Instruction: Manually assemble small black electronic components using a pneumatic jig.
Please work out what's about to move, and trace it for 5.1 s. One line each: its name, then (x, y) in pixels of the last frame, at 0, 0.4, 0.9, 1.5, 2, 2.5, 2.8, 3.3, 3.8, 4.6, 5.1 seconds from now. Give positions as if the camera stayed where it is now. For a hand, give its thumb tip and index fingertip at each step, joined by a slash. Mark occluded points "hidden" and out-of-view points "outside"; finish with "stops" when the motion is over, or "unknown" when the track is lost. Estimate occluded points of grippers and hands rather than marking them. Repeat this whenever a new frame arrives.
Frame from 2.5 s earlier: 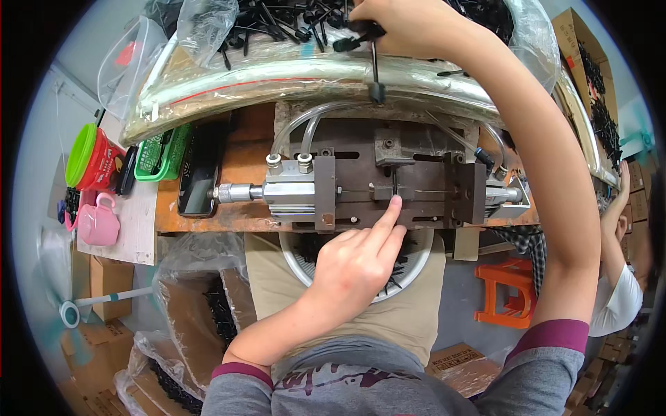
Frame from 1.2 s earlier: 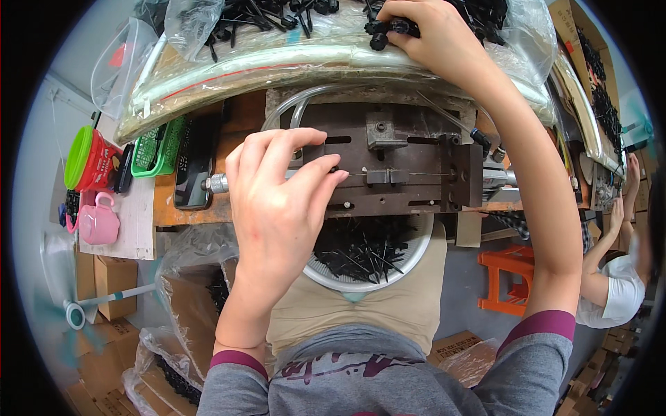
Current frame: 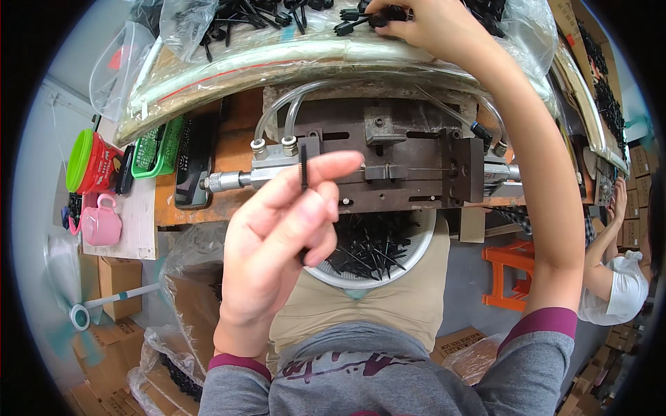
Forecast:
bunch of black plastic stems: (381, 18) (404, 31) (440, 58) (493, 111) (451, 164) (493, 174) (461, 174) (484, 165) (469, 199) (482, 159) (442, 189)
black plastic stem with cap: (304, 192) (358, 222) (387, 170) (385, 170) hidden hidden hidden hidden hidden hidden hidden
black plastic stem with cap: hidden hidden hidden hidden (426, 234) (387, 164) (387, 179) hidden hidden hidden hidden
black plastic stem with cap: hidden hidden hidden hidden hidden hidden (429, 235) (384, 172) (387, 178) hidden hidden
left hand: (290, 175)/(342, 156) (372, 253)/(366, 176) (391, 231)/(390, 213) (397, 236)/(395, 204) (403, 284)/(420, 260) (384, 229)/(389, 209) (420, 271)/(422, 230) (386, 241)/(389, 220) (400, 241)/(403, 223) (384, 233)/(391, 211) (385, 206)/(387, 185)
right hand: (392, 24)/(376, 13) outside outside (511, 79)/(491, 72) (444, 157)/(436, 154) (473, 174)/(479, 156) (437, 223)/(434, 196) (476, 180)/(478, 167) (471, 190)/(469, 185) (531, 178)/(495, 133) (431, 229)/(436, 206)

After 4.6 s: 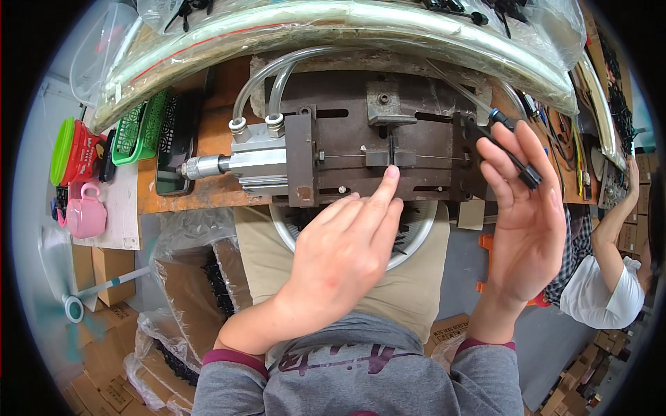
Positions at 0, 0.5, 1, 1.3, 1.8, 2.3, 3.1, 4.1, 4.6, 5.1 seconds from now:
bunch of black plastic stems: (505, 154) (455, 183) (390, 150) (394, 170) hidden hidden hidden hidden hidden hidden
black plastic stem with cap: hidden hidden outside (344, 24) (388, 154) (393, 145) hidden hidden hidden hidden
bunch of black plastic stems: hidden hidden hidden hidden outside outside outside outside (564, 41) (510, 191)
black plastic stem with cap: hidden hidden hidden hidden hidden hidden hidden outside (356, 122) (393, 148)
left hand: (384, 227)/(394, 203) (388, 198)/(393, 175) outside (353, 104)/(356, 50) (387, 235)/(393, 215) (388, 221)/(390, 202) (401, 275)/(405, 231) outside (345, 197)/(351, 128) (389, 222)/(394, 199)
right hand: (556, 184)/(518, 126) (438, 226)/(448, 202) (394, 221)/(395, 205) (421, 171)/(430, 146) outside outside outside outside (516, 10)/outside (464, 176)/(501, 153)

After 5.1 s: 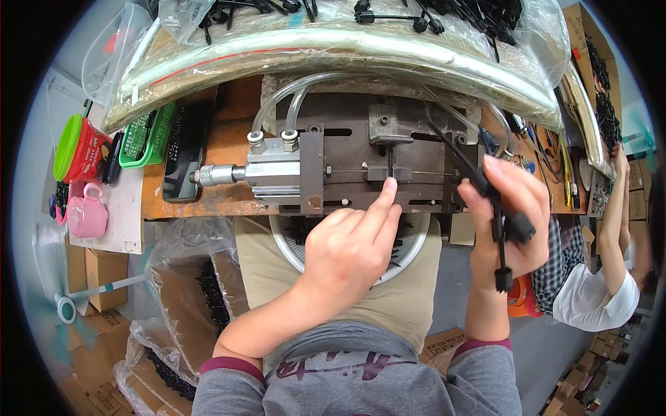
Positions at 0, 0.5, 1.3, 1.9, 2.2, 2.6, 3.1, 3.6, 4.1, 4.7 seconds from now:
bunch of black plastic stems: (494, 200) (439, 280) (477, 255) (487, 237) (517, 216) (492, 222) (416, 195) (391, 188) hidden hidden
black plastic stem with cap: (390, 164) (390, 181) hidden hidden hidden hidden hidden hidden hidden hidden
black plastic stem with cap: hidden (412, 216) (391, 157) hidden hidden hidden hidden hidden hidden hidden
black plastic stem with cap: hidden hidden hidden (377, 197) (374, 178) (390, 159) (389, 187) hidden hidden hidden
black plastic stem with cap: hidden hidden hidden hidden hidden hidden hidden hidden (360, 245) (360, 288)
left hand: (385, 232)/(391, 211) (413, 266)/(421, 222) (380, 230)/(388, 208) (365, 244)/(383, 211) (366, 242)/(377, 222) (384, 227)/(388, 207) (370, 254)/(376, 236) (336, 250)/(337, 241) (331, 248)/(333, 242) (338, 278)/(344, 255)
right hand: (454, 188)/(485, 167) (417, 266)/(417, 236) (453, 224)/(468, 222) (457, 205)/(459, 177) (555, 260)/(514, 163) (493, 263)/(500, 197) (409, 232)/(418, 215) (395, 220)/(401, 213) (380, 290)/(391, 263) (378, 328)/(375, 304)

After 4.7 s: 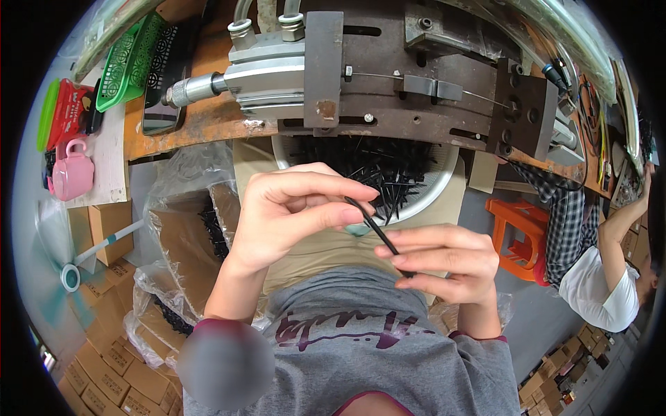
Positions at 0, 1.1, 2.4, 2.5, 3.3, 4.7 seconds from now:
black plastic stem with cap: (380, 235) (439, 97) hidden hidden hidden hidden
right hand: (396, 285)/(398, 257) (499, 60)/(516, 42) unknown

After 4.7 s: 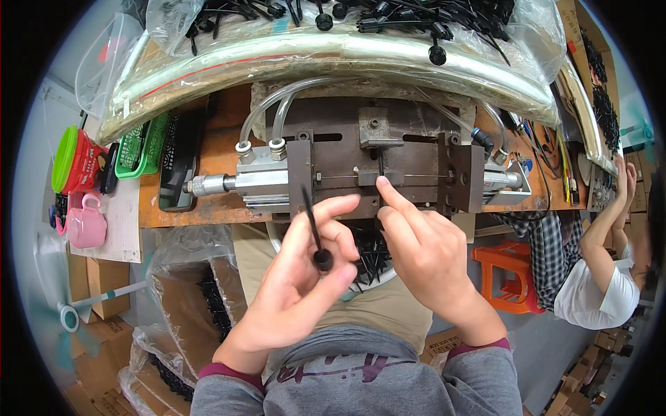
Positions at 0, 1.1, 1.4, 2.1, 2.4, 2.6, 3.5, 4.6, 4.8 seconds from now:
black plastic stem with cap: (315, 231) (382, 163) (387, 164) hidden hidden hidden hidden hidden hidden
black plastic stem with cap: (435, 44) (435, 44) (435, 44) (435, 44) (423, 32) (417, 26) (383, 174) hidden hidden
bunch of black plastic stems: hidden hidden hidden hidden hidden hidden outside (481, 163) (511, 168)
black plastic stem with cap: hidden hidden hidden hidden hidden hidden hidden (403, 244) (377, 184)
left hand: (351, 274)/(347, 199) (382, 233)/(382, 218) (385, 235)/(384, 218) (409, 270)/(412, 232) (450, 119)/(473, 62) (429, 91)/(438, 69) (378, 248)/(384, 229) (392, 297)/(396, 257) (379, 254)/(380, 234)
right hand: (389, 238)/(390, 223) (405, 9)/outside outside outside outside outside (393, 5)/outside (491, 144)/(470, 142) (482, 157)/(485, 141)

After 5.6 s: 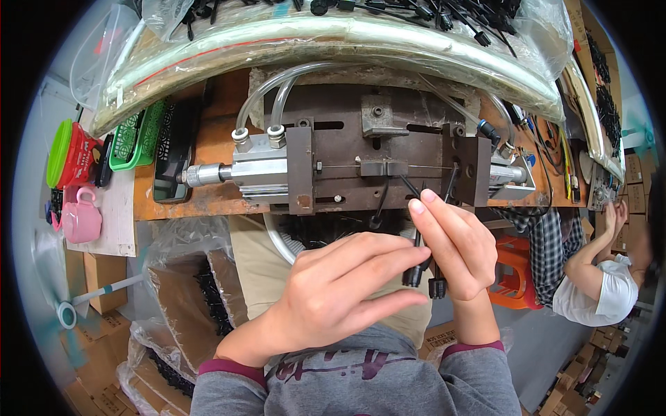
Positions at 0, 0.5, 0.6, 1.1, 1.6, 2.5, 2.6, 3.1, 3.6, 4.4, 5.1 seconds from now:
bunch of black plastic stems: (437, 250) (466, 224) (470, 223) (431, 247) (477, 225) (470, 206) (481, 214) (468, 197) (388, 178) hidden hidden
black plastic stem with cap: (415, 255) (384, 160) (385, 156) (384, 187) hidden hidden hidden hidden hidden hidden hidden
black plastic stem with cap: hidden hidden hidden (418, 207) (385, 157) (386, 163) (387, 157) hidden hidden hidden hidden
black plastic stem with cap: hidden hidden hidden hidden hidden hidden hidden hidden (365, 8) (323, 73) (389, 168)
left hand: (413, 292)/(423, 250) (382, 231)/(387, 209) (382, 228)/(388, 204) (409, 267)/(419, 236) (381, 230)/(385, 207) (381, 237)/(389, 213) (381, 230)/(387, 206) (393, 211)/(399, 177) (352, 6)/outside (335, 156)/(324, 97) (381, 237)/(383, 217)
right hand: (416, 232)/(417, 200) (445, 201)/(470, 199) (449, 204)/(474, 204) (417, 242)/(422, 210) (453, 212)/(474, 198) (452, 213)/(476, 189) (456, 227)/(489, 189) (452, 235)/(491, 180) (387, 235)/(394, 222) (397, 110)/(409, 79) (381, 5)/outside

